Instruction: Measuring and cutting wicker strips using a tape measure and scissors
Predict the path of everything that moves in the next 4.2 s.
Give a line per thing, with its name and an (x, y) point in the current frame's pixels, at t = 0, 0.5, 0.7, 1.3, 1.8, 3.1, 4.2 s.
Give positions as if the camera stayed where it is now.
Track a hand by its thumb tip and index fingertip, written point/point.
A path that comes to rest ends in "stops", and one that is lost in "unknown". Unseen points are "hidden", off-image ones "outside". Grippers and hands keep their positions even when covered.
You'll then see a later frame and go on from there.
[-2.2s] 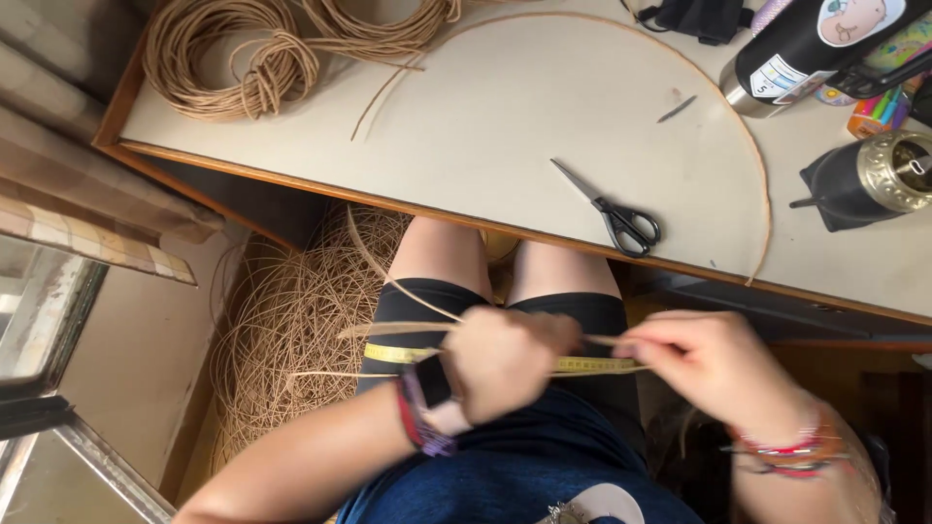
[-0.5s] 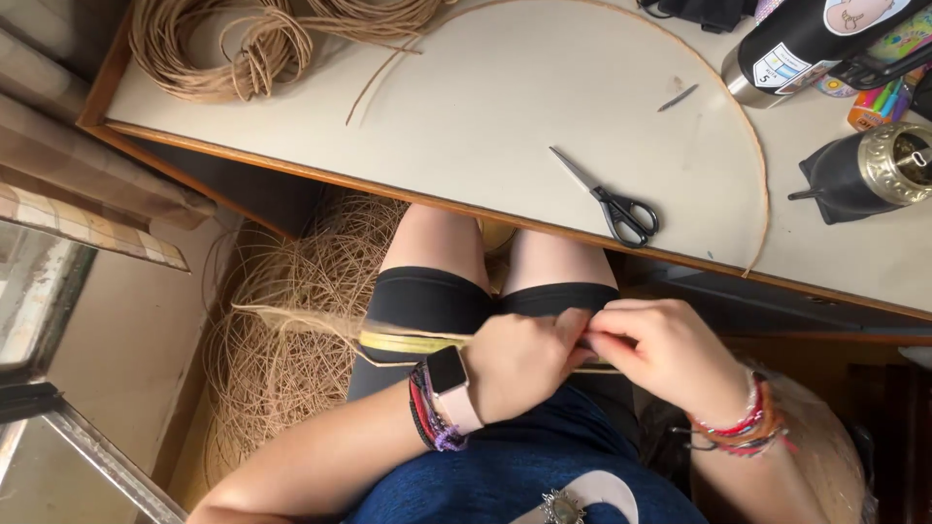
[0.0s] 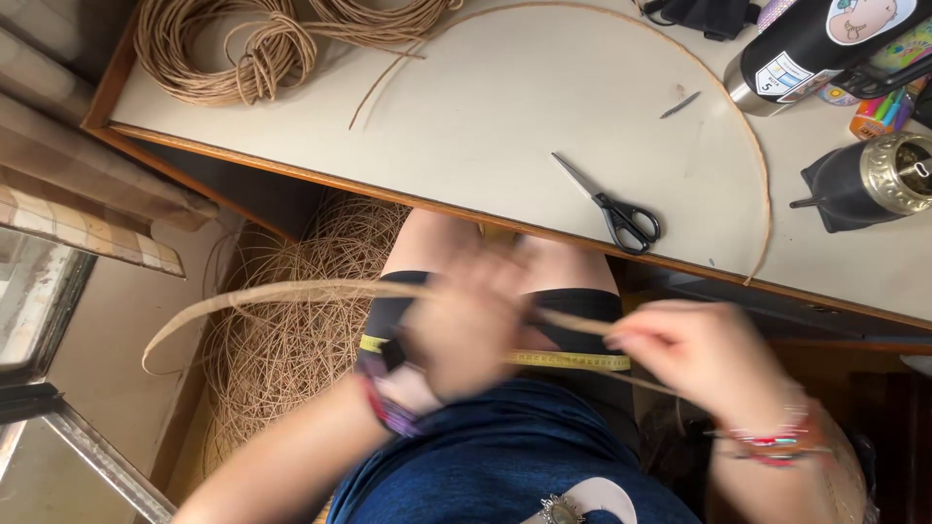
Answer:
bunch of long wicker strips: (488, 303) (475, 262) (481, 334) (489, 341) (477, 308) (516, 329) (491, 338)
left hand: (541, 337)/(534, 256) (445, 277)/(430, 252) (580, 349)/(573, 331) (589, 354)/(584, 313) (560, 342)/(547, 294) (537, 315)/(531, 305) (590, 368)/(573, 325)
right hand: (630, 337)/(624, 339) (707, 333)/(693, 334) (608, 344)/(611, 347) (603, 347)/(611, 355) (620, 340)/(618, 341) (618, 337)/(609, 334) (593, 340)/(588, 345)

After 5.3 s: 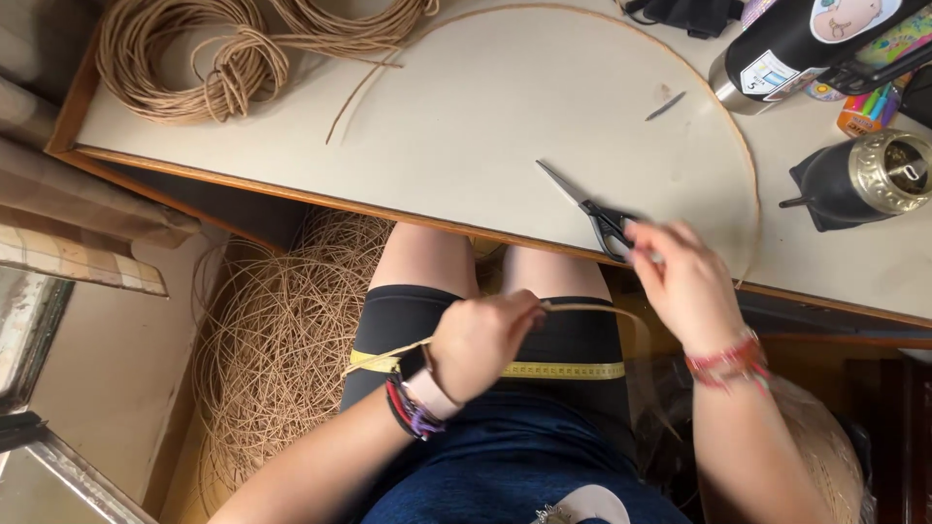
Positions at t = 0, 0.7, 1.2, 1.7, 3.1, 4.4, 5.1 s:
black-handled scissors: (597, 214) (570, 358) (539, 340) (593, 253) (602, 215) stops
bunch of long wicker strips: (524, 309) (473, 296) (504, 325) (514, 312) (552, 299) (469, 349) (471, 339)
left hand: (534, 320)/(534, 316) (480, 299)/(482, 315) (520, 336)/(520, 347) (527, 326)/(532, 334) (526, 252)/(544, 253) (560, 350)/(548, 325) (548, 339)/(540, 332)
right hand: (634, 259)/(627, 238) (590, 394)/(569, 364) (535, 386)/(527, 359) (586, 295)/(602, 266) (565, 311)/(555, 340) (594, 355)/(590, 351) (606, 345)/(616, 352)

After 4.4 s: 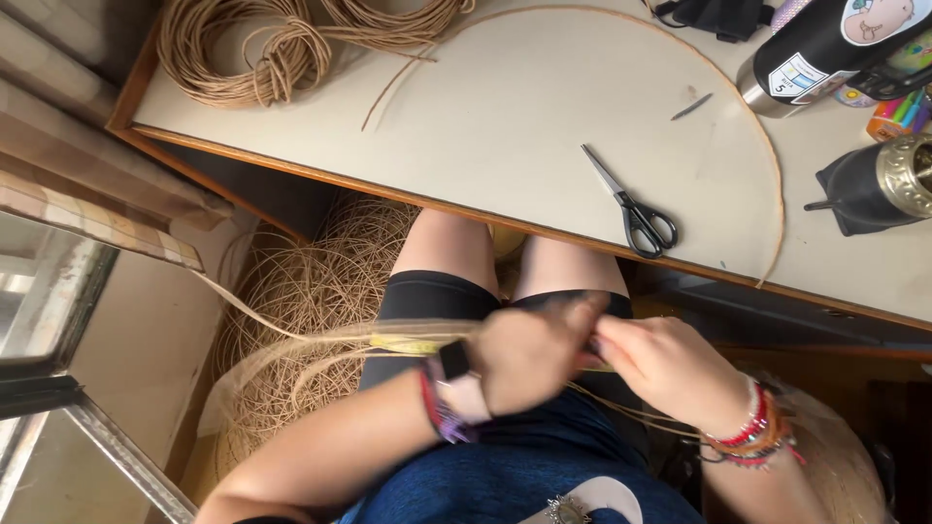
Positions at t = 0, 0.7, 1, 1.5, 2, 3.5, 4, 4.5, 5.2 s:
bunch of long wicker strips: (488, 333) (490, 323) (512, 256) (515, 267) (537, 306) (523, 269) (525, 295) (552, 346) (504, 261)
left hand: (578, 337)/(567, 312) (566, 325)/(559, 318) (414, 252)/(419, 250) (439, 273)/(451, 271) (530, 306)/(529, 314) (437, 265)/(426, 266) (494, 308)/(484, 303) (552, 329)/(570, 301) (444, 276)/(447, 264)
right hand: (611, 345)/(607, 342) (624, 335)/(634, 342) (727, 326)/(741, 348) (719, 321)/(722, 340) (661, 335)/(652, 330) (736, 329)/(739, 356) (683, 323)/(685, 335) (589, 317)/(570, 311) (695, 322)/(701, 333)

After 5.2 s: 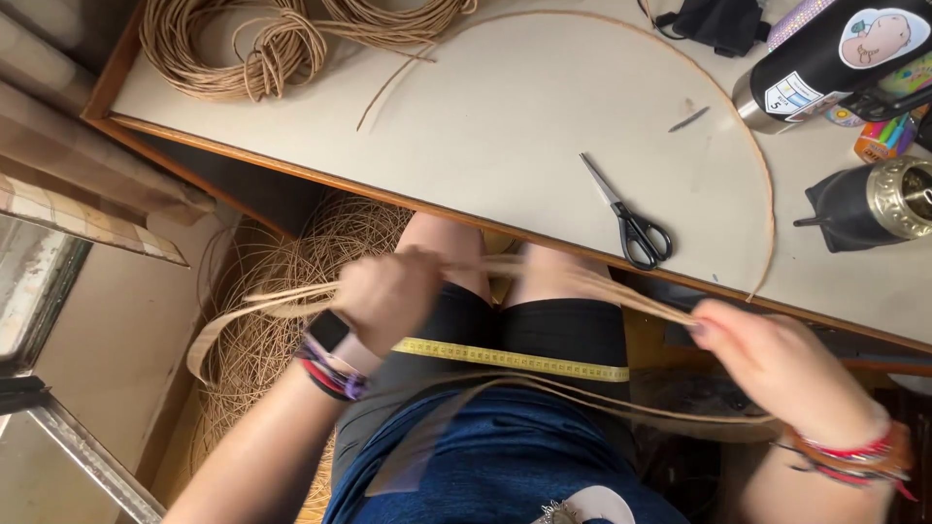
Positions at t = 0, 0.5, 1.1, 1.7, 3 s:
bunch of long wicker strips: (502, 268) (507, 299) (563, 345) (498, 333) (548, 299)
left hand: (441, 282)/(444, 269) (476, 298)/(471, 298) (607, 374)/(592, 332) (577, 354)/(568, 298) (544, 309)/(544, 309)
right hand: (694, 333)/(698, 344) (721, 325)/(722, 350) (614, 333)/(585, 313) (589, 337)/(608, 344) (638, 261)/(627, 235)

